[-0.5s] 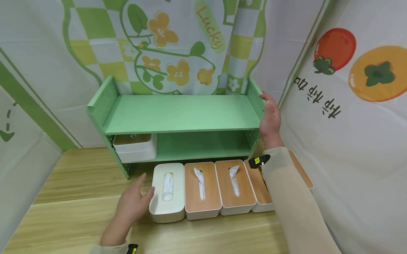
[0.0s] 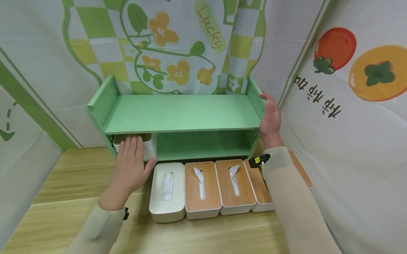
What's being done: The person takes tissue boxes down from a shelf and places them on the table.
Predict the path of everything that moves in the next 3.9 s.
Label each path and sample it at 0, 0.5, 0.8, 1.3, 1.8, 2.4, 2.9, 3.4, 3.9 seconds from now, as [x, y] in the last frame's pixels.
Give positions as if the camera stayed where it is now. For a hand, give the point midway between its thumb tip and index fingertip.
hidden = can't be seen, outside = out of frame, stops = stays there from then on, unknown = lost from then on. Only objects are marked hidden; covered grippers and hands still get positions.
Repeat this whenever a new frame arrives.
white tissue box with bamboo lid: [136, 145] [136, 144] [136, 144] [137, 146] [138, 147] [138, 151] [138, 151] [139, 152] [139, 156]
left hand: [145, 148] [150, 140] [151, 144] [153, 141] [153, 138] [150, 144] [115, 151] [118, 153] [120, 158]

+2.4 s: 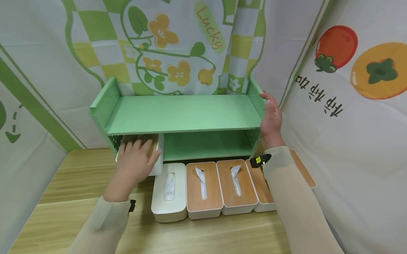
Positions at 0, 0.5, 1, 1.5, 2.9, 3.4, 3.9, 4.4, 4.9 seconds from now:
white tissue box with bamboo lid: [140, 151] [140, 151] [141, 152] [141, 156] hidden hidden [121, 201] [122, 201] [129, 198]
left hand: [151, 145] [117, 152] [121, 153] [122, 159] unknown

